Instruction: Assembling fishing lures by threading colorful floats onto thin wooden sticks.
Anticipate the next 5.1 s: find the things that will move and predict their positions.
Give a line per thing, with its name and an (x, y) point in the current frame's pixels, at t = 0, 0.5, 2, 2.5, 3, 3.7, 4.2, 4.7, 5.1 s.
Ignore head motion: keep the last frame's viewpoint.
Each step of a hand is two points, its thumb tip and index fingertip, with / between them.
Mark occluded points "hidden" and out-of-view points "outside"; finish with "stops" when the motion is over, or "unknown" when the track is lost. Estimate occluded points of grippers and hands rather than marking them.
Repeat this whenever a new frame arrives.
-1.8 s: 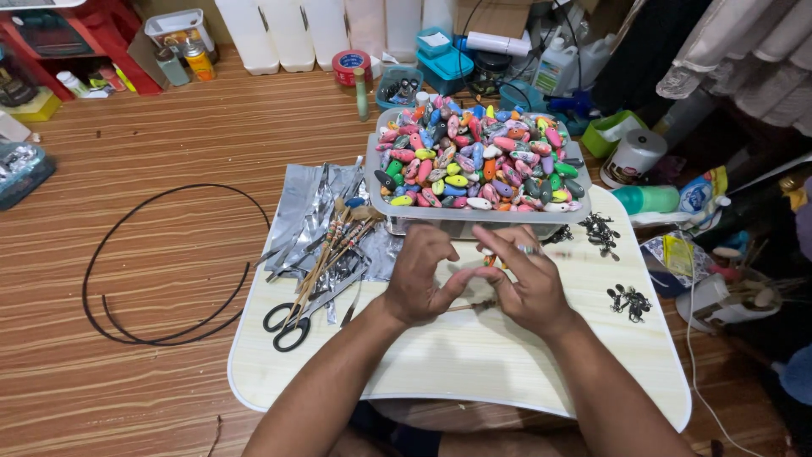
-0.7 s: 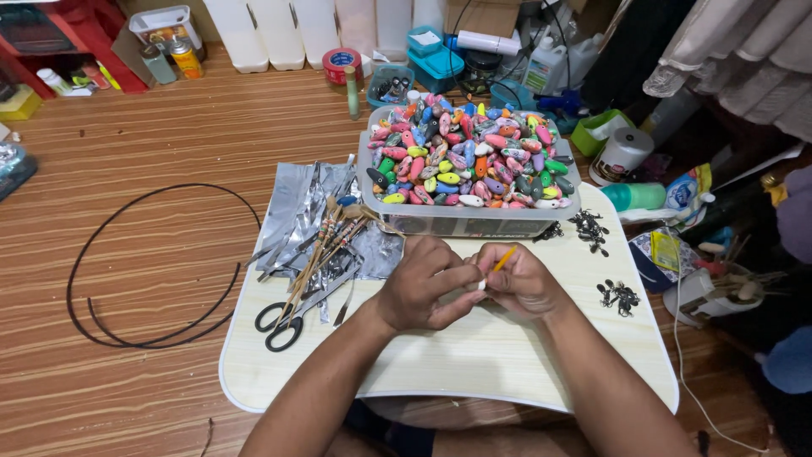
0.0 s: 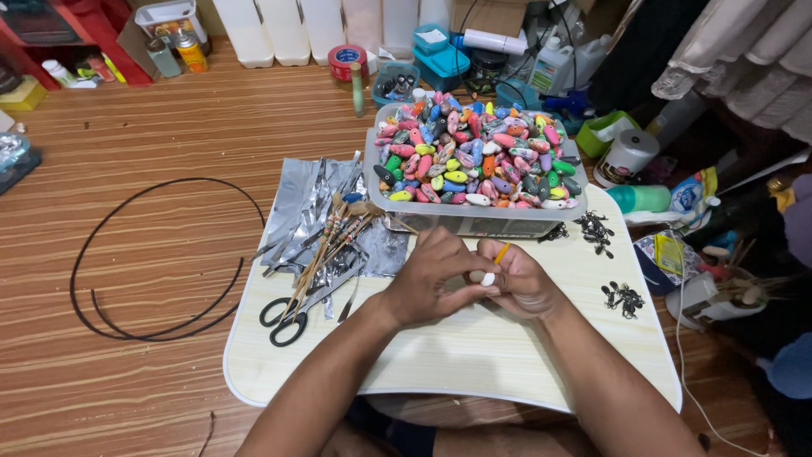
orange and white soft lure body: (487, 279) (491, 275) (488, 255) (508, 233) (484, 242) (473, 253) (468, 256) (471, 259) (461, 264)
small yellow-orange handled tool: (501, 254) (505, 257) (507, 242) (532, 229) (510, 245) (497, 254) (492, 257) stops
left hand: (492, 291)/(494, 271) (492, 288)/(491, 267) (480, 264)/(483, 244) (457, 257)/(447, 255) (468, 273)/(457, 249) (481, 263)/(467, 251) (479, 264)/(464, 254) (477, 264)/(461, 253) (461, 238)/(462, 226)
right hand: (490, 280)/(496, 275) (489, 272)/(487, 268) (490, 253)/(487, 252) (512, 234)/(512, 231) (485, 247)/(487, 243) (473, 250)/(476, 248) (469, 255)/(465, 259) (476, 254)/(467, 260) (469, 254)/(464, 271)

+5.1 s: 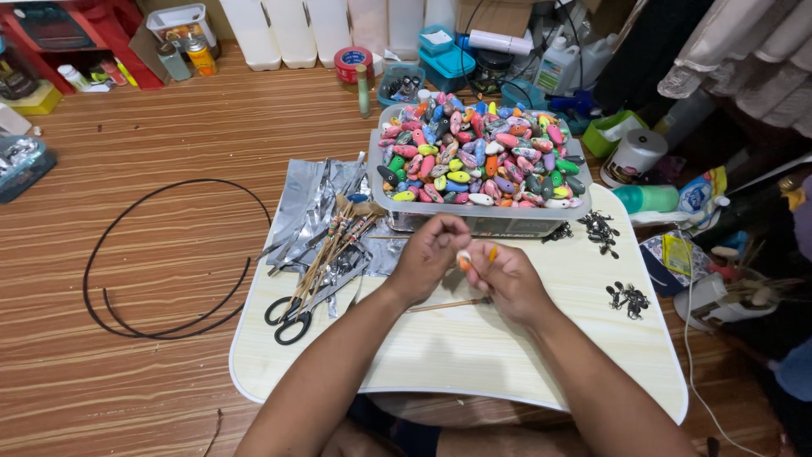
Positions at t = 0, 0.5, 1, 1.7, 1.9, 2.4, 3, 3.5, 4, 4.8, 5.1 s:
orange and white soft lure body: (464, 261) (473, 233) (486, 244) (478, 237) (481, 238) (474, 236) stops
small yellow-orange handled tool: (492, 254) (512, 253) (516, 253) (521, 253) (529, 249) (521, 245) (518, 250) (525, 241) (519, 247) (518, 248) (526, 244)
left hand: (465, 235)/(466, 223) (470, 241)/(468, 227) (478, 246)/(481, 240) (474, 240)/(475, 235) (473, 239)/(476, 237) (461, 235)/(467, 226) (474, 242)/(472, 231) (475, 247)/(473, 233) (470, 238)/(473, 222) (470, 237)/(469, 229) (465, 233)/(469, 228)
right hand: (473, 251)/(467, 268) (476, 246)/(473, 234) (460, 263)/(471, 220) (479, 242)/(481, 232) (481, 245)/(488, 234) (481, 239)/(481, 224) (480, 237)/(479, 226) (495, 228)/(489, 219) (488, 237)/(482, 227) (481, 237)/(483, 224) (489, 234)/(489, 225)

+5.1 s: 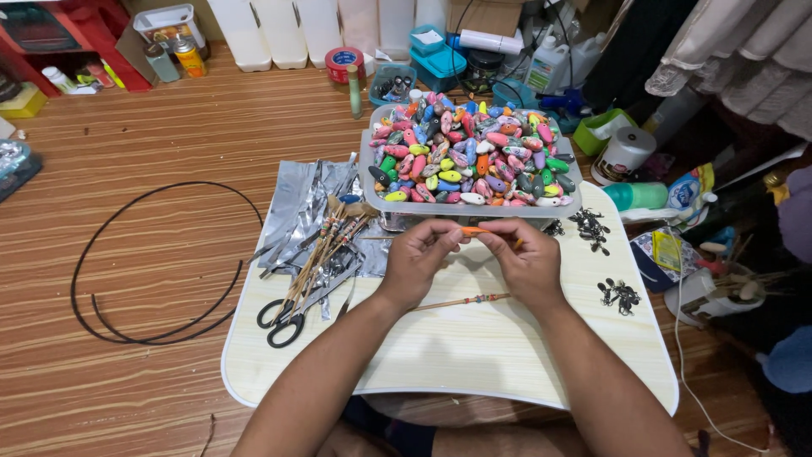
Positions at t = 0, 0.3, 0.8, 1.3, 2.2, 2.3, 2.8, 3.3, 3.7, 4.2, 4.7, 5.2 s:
orange and white soft lure body: (471, 231) (472, 230) (473, 228) (471, 229) (470, 227) (471, 229) (472, 231) (462, 142) stops
beaded wooden stick with dark bands: (378, 239) (378, 239) (378, 239) (378, 239) (378, 239) (378, 239) (378, 239) (378, 239) (378, 239) (378, 239) (436, 236) (440, 248)
left hand: (457, 232)/(461, 227) (451, 231)/(458, 228) (466, 235)/(469, 213) (457, 233)/(457, 221) (462, 235)/(459, 215) (460, 235)/(461, 220) (461, 239)/(460, 233) (457, 154)/(455, 142) (447, 147)/(447, 134) (437, 274)/(434, 258) (412, 258)/(407, 248) (414, 258)/(415, 248)
right hand: (481, 233)/(481, 224) (495, 226)/(492, 220) (479, 235)/(476, 220) (474, 236)/(476, 221) (478, 231)/(479, 221) (476, 232)/(478, 222) (481, 232)/(479, 222) (498, 220)/(504, 204) (496, 219)/(502, 202) (491, 225)/(493, 209) (486, 228)/(487, 210) (481, 229)/(483, 213)

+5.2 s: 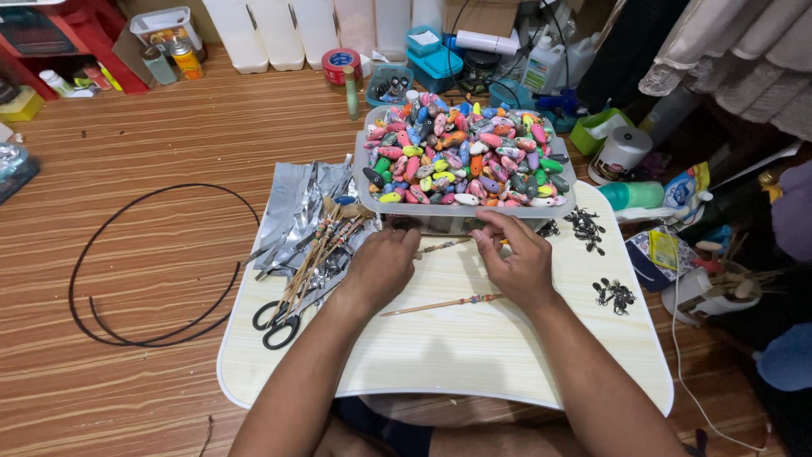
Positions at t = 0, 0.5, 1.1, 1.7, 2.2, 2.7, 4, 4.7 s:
small yellow-orange handled tool: (502, 241) (523, 236) (528, 232) (490, 256) (489, 253) (485, 257) (485, 254) (501, 262)
beaded wooden stick with dark bands: (435, 248) (462, 235) (500, 244) (481, 249) (480, 247) (478, 252) (350, 256) hidden
small flat tan piece: (431, 257) (429, 253) (444, 241) (439, 232) (447, 231) (446, 234) hidden hidden
left hand: (410, 258)/(411, 249) (433, 266)/(427, 250) (448, 251)/(442, 228) (442, 239)/(442, 220) (441, 239)/(441, 227) (445, 243)/(443, 225) (331, 200)/(345, 187) (414, 262)/(418, 242)
right hand: (475, 229)/(477, 213) (502, 219)/(496, 208) (497, 221)/(502, 210) (457, 245)/(456, 234) (460, 243)/(459, 233) (457, 244)/(454, 238) (457, 250)/(456, 244) (484, 294)/(491, 277)

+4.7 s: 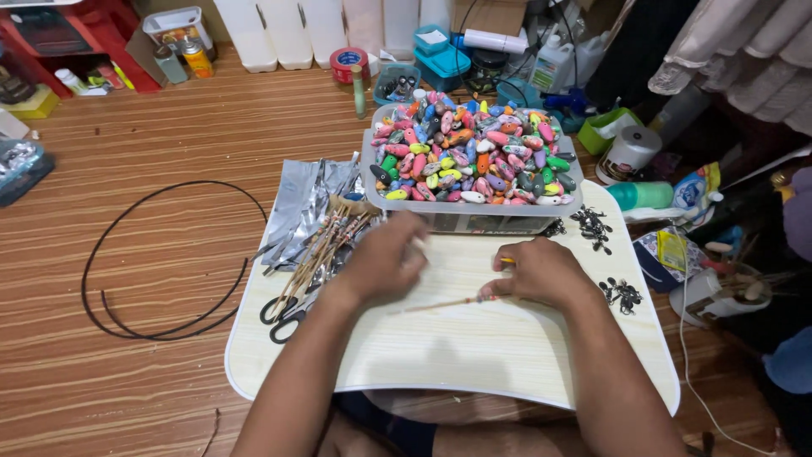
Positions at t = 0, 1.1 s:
beaded wooden stick with orange tip: (452, 303) (504, 239)
left hand: (419, 260)/(424, 240) (461, 262)/(458, 263)
right hand: (489, 292)/(497, 275) (488, 235)/(486, 217)

